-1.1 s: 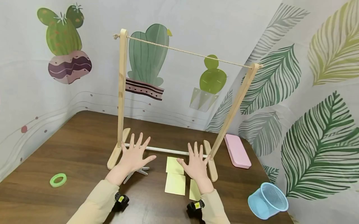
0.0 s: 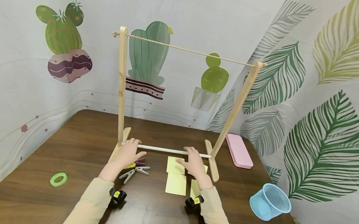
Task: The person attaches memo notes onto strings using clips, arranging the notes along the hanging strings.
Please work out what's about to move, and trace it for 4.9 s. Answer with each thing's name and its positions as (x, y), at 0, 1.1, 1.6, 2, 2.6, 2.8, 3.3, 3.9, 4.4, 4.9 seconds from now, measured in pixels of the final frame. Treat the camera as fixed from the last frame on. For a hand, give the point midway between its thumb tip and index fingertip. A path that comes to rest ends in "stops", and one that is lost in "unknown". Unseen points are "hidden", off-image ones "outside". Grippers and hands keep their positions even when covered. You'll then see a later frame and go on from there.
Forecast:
purple clothespin: (140, 162) (141, 160) (142, 159) (142, 160) (141, 160) (142, 158) (144, 141) (142, 100) (148, 52) (143, 19)
yellow memo note: (176, 166) (176, 165) (176, 164) (176, 165) (176, 163) (176, 162) (171, 148) (157, 108) (148, 74) (147, 58)
left hand: (143, 149) (143, 163) (144, 163) (144, 164) (144, 163) (145, 162) (149, 144) (148, 101) (152, 53) (146, 10)
right hand: (181, 154) (180, 165) (181, 165) (180, 164) (179, 162) (180, 163) (172, 151) (158, 110) (149, 76) (148, 61)

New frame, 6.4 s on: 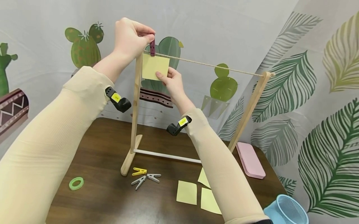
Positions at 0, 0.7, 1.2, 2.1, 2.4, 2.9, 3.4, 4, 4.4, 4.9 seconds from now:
left hand: (155, 33) (156, 39) (155, 38) (147, 55) (142, 90) (138, 128) (136, 150) (141, 167) (140, 172) (138, 174)
right hand: (157, 70) (158, 70) (157, 70) (165, 87) (170, 102) (179, 133) (193, 156) (206, 170) (209, 177) (209, 178)

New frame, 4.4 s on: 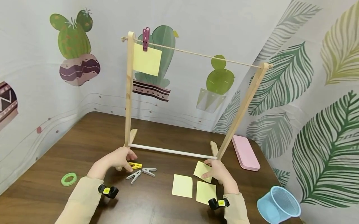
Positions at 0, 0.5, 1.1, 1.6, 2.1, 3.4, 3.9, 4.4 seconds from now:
yellow clothespin: (136, 166) (135, 166) (135, 166) (135, 166) (135, 165) (142, 153) (148, 148) (148, 133)
yellow memo note: (203, 172) (202, 171) (203, 171) (203, 170) (204, 169) (203, 168) (200, 165) (192, 155)
left hand: (134, 166) (132, 168) (131, 170) (131, 170) (132, 168) (141, 153) (147, 148) (149, 132)
right hand: (204, 170) (204, 171) (204, 172) (205, 172) (205, 165) (205, 164) (202, 161) (194, 152)

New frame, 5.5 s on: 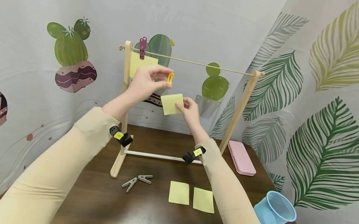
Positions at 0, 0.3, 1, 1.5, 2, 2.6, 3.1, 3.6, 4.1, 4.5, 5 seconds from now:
yellow clothespin: (171, 78) (178, 48) (175, 49) (172, 53) stops
yellow memo note: (172, 104) (174, 82) (172, 74) stops
left hand: (173, 78) (181, 47) (180, 37) (178, 41) (176, 46) (177, 48) (177, 46) (177, 45) (168, 57) (163, 96) (150, 130)
right hand: (177, 102) (178, 81) (176, 73) (177, 73) (175, 71) (176, 71) (176, 72) (176, 75) (182, 88) (180, 112) (181, 146)

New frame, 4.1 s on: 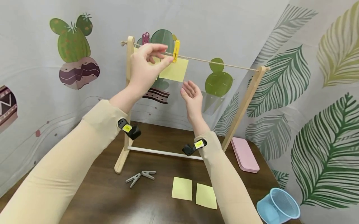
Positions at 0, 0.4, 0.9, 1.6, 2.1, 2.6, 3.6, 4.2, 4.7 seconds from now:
yellow memo note: (182, 189) (182, 189) (182, 189) (182, 189) (182, 189) (182, 187) (181, 182) stops
left hand: (170, 52) (166, 93) (153, 127) (159, 150) (157, 166) (155, 174) (155, 177) stops
right hand: (185, 85) (183, 109) (184, 143) (178, 169) (178, 181) (178, 183) (177, 180) (180, 176) (182, 175)

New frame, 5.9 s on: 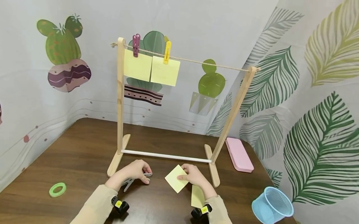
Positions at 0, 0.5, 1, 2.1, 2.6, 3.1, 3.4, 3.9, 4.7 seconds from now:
gray clothespin: (147, 175) (151, 167) (156, 154) (183, 103) (195, 78) (199, 53) (198, 47) (193, 52) (193, 58)
yellow memo note: (177, 179) (177, 172) (181, 158) (189, 113) (190, 93) (189, 84) (188, 84) (190, 82) (191, 78)
left hand: (150, 180) (155, 170) (161, 157) (189, 106) (202, 81) (205, 53) (203, 46) (199, 42) (198, 47)
right hand: (178, 176) (179, 168) (184, 156) (192, 110) (194, 89) (192, 82) (192, 80) (193, 79) (194, 74)

